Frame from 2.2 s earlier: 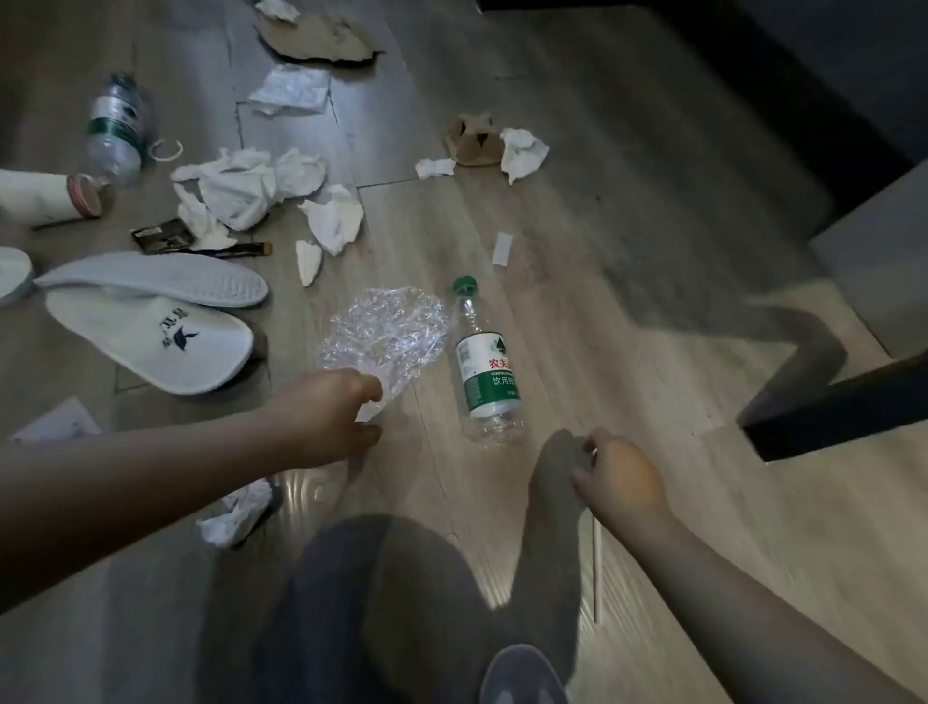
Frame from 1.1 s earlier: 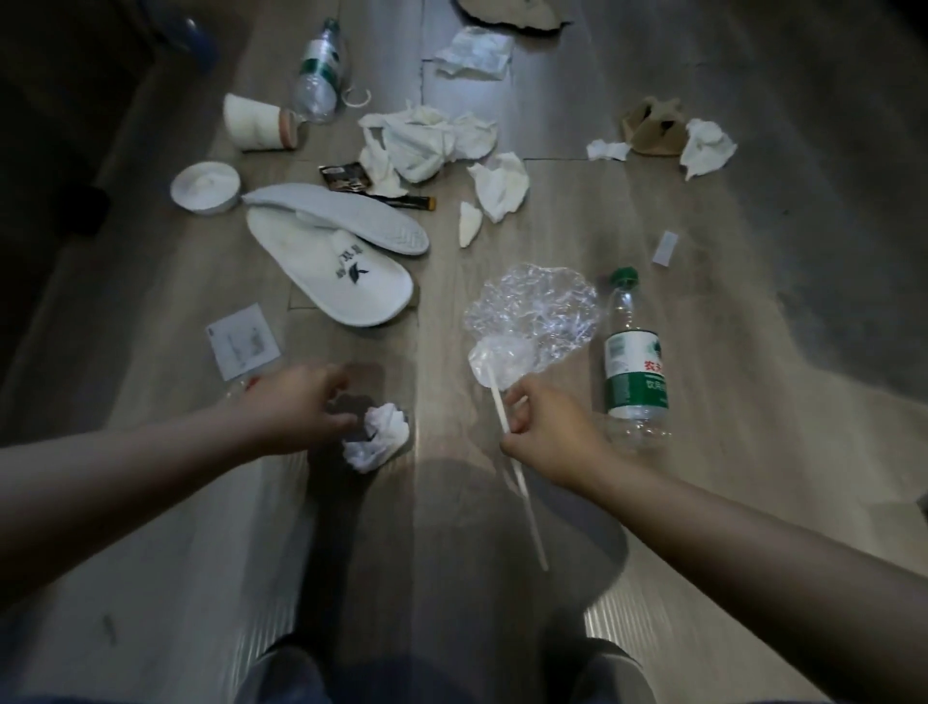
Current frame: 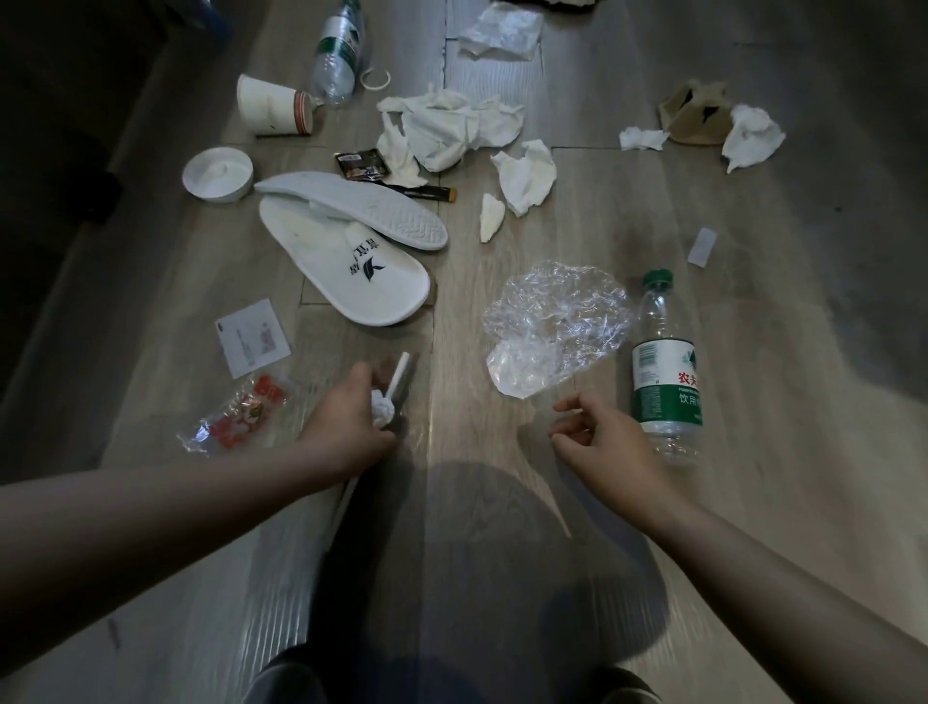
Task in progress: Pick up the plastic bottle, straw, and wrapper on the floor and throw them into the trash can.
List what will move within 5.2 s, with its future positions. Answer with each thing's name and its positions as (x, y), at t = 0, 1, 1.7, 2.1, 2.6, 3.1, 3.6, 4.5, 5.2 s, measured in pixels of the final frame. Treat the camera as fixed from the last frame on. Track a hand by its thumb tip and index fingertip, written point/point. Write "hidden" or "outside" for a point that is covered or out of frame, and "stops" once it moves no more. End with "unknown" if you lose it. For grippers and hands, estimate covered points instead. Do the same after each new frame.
white straw: (371, 438) (258, 444) (256, 395) (395, 381) (502, 370) (505, 393) (504, 395) hidden hidden
clear wrapper with red print: (239, 415) (259, 412) (267, 359) (411, 347) (532, 338) (537, 347) (534, 352) hidden hidden
flat white square packet: (252, 337) (252, 337) (279, 356) (435, 359) (532, 367) hidden hidden hidden hidden
left hand: (393, 433)/(386, 384) (284, 413)/(259, 396) (288, 375)/(254, 350) (428, 361)/(412, 345) (546, 355)/(527, 291) (558, 364)/(544, 317) (553, 367)/(531, 338) unknown
right hand: (555, 436)/(550, 410) (505, 442)/(498, 416) (520, 444)/(510, 420) (569, 421)/(564, 396) (624, 387)/(677, 328) (623, 379)/(683, 316) (623, 389)/(682, 325) unknown

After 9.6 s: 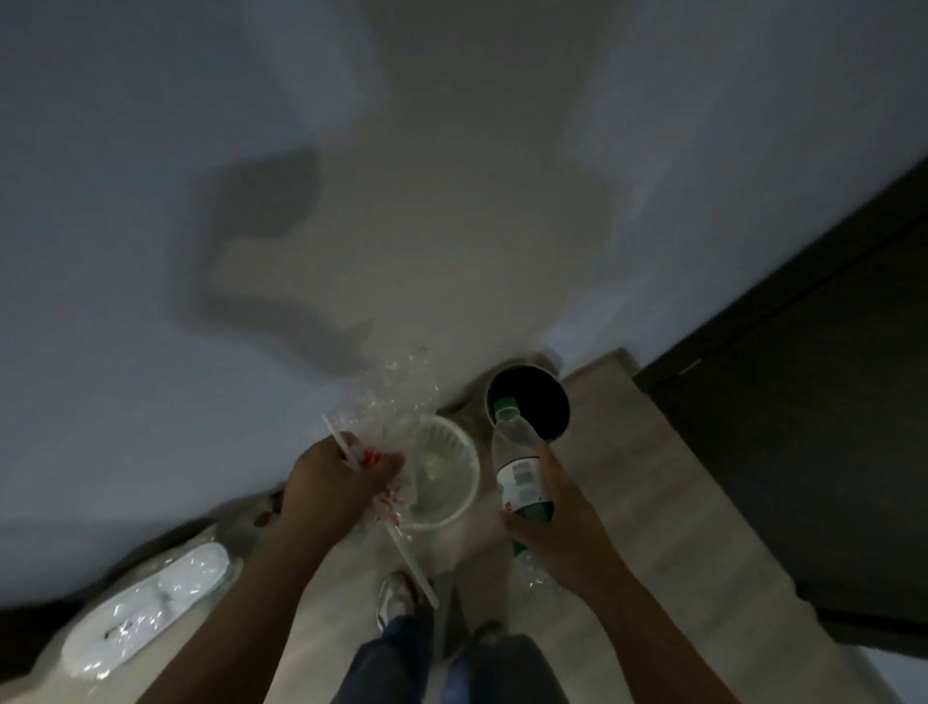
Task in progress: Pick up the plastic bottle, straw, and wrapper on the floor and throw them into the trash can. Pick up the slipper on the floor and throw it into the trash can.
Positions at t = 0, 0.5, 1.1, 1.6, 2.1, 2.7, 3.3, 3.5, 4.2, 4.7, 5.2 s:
clear water bottle with green cap: (519, 485) (477, 483) (434, 479) (434, 479) (434, 479) (434, 479) (434, 479) (434, 479) hidden hidden hidden
white straw: (383, 515) (366, 547) (401, 529) (482, 467) (541, 429) (558, 413) (558, 413) (558, 413) hidden hidden hidden
crumpled clear plastic wrap: (389, 404) (351, 451) (398, 448) (492, 400) (555, 381) (558, 385) (558, 385) (558, 385) hidden hidden hidden
clear wrapper with red print: (381, 483) (359, 528) (396, 516) (480, 452) (540, 423) hidden hidden hidden hidden hidden hidden
left hand: (397, 452)/(379, 471) (368, 503)/(354, 518) (401, 498)/(391, 505) (484, 438)/(477, 440) (544, 406)/(532, 408) (548, 397)/(534, 391) (608, 324)/(589, 311) (624, 248)/(608, 224) unknown
right hand: (503, 509)/(531, 428) (462, 488)/(470, 437) (451, 471)/(460, 449) (541, 470)/(546, 457) (591, 462)/(598, 452) (591, 459)/(597, 448) (660, 346)/(656, 328) (690, 256)/(676, 225) unknown

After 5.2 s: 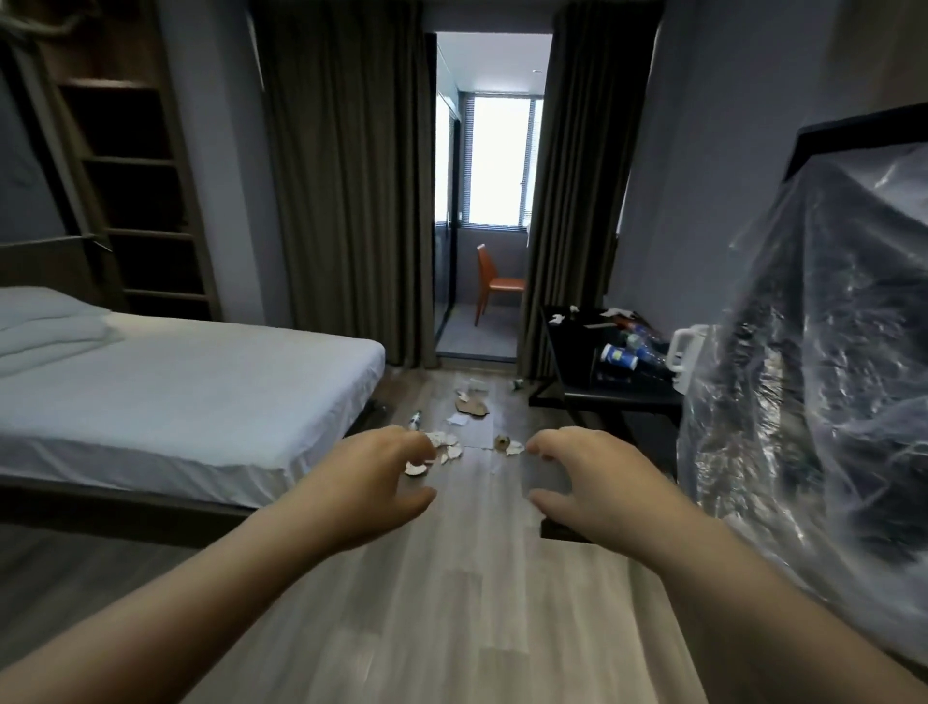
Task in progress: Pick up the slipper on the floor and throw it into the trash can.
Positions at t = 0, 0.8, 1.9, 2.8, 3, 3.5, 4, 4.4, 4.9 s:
left hand: (440, 488)/(434, 461) (384, 332)/(386, 323) (420, 305)/(417, 306) (415, 315)/(414, 316) (420, 321)/(418, 322) (419, 363)/(417, 365) (411, 418)/(408, 420) (406, 447)/(400, 448) (405, 453)/(399, 452)
right hand: (526, 483)/(517, 437) (431, 343)/(432, 330) (451, 309)/(451, 306) (442, 318)/(442, 319) (446, 322)/(446, 322) (444, 359)/(444, 360) (434, 414)/(434, 414) (424, 446)/(423, 443) (421, 450)/(423, 446)

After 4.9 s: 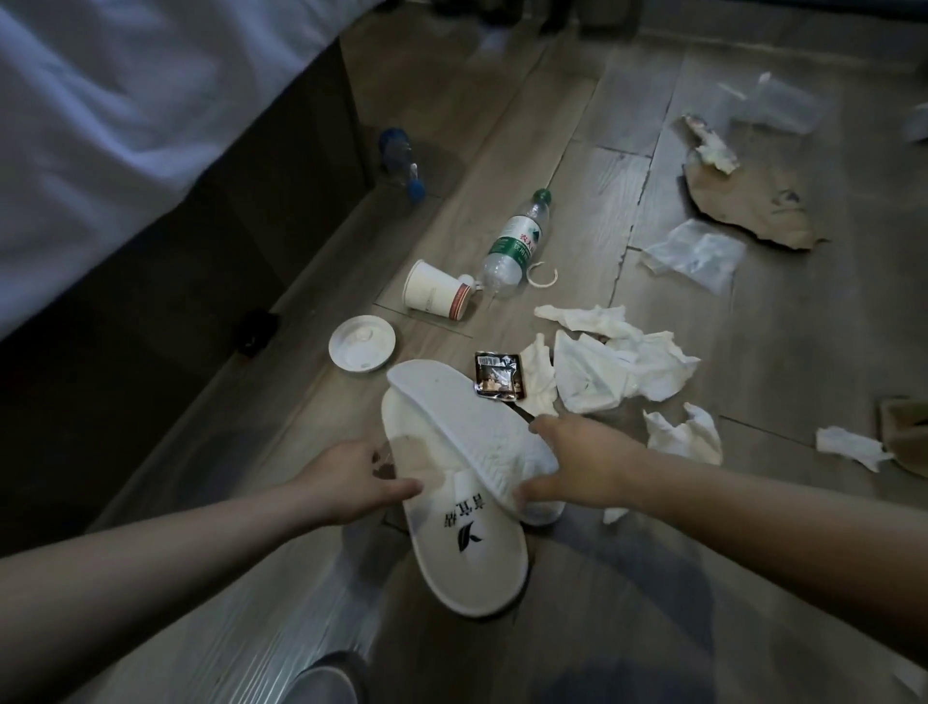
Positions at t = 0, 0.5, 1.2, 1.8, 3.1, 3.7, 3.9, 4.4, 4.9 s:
white slipper with black logo: (454, 508) (455, 509) (425, 481) (432, 448) (434, 435) (509, 278) (534, 265) hidden hidden
white slipper with black logo: (473, 435) (471, 433) (511, 413) (586, 329) (586, 341) (758, 231) (859, 188) hidden hidden
large crumpled white tissue: (592, 373) (592, 373) (592, 373) (592, 373) (584, 398) (697, 282) (774, 246) hidden hidden
left hand: (426, 476)/(392, 469) (428, 481)/(403, 459) (416, 450)/(409, 450) (431, 423)/(419, 411) (433, 410)/(421, 392) (509, 244)/(490, 227) (535, 198)/(502, 199) unknown
right hand: (511, 491)/(530, 429) (475, 490)/(506, 418) (510, 465)/(534, 385) (568, 378)/(609, 335) (569, 373)/(614, 313) (744, 216)/(718, 240) (894, 148)/(790, 182) unknown

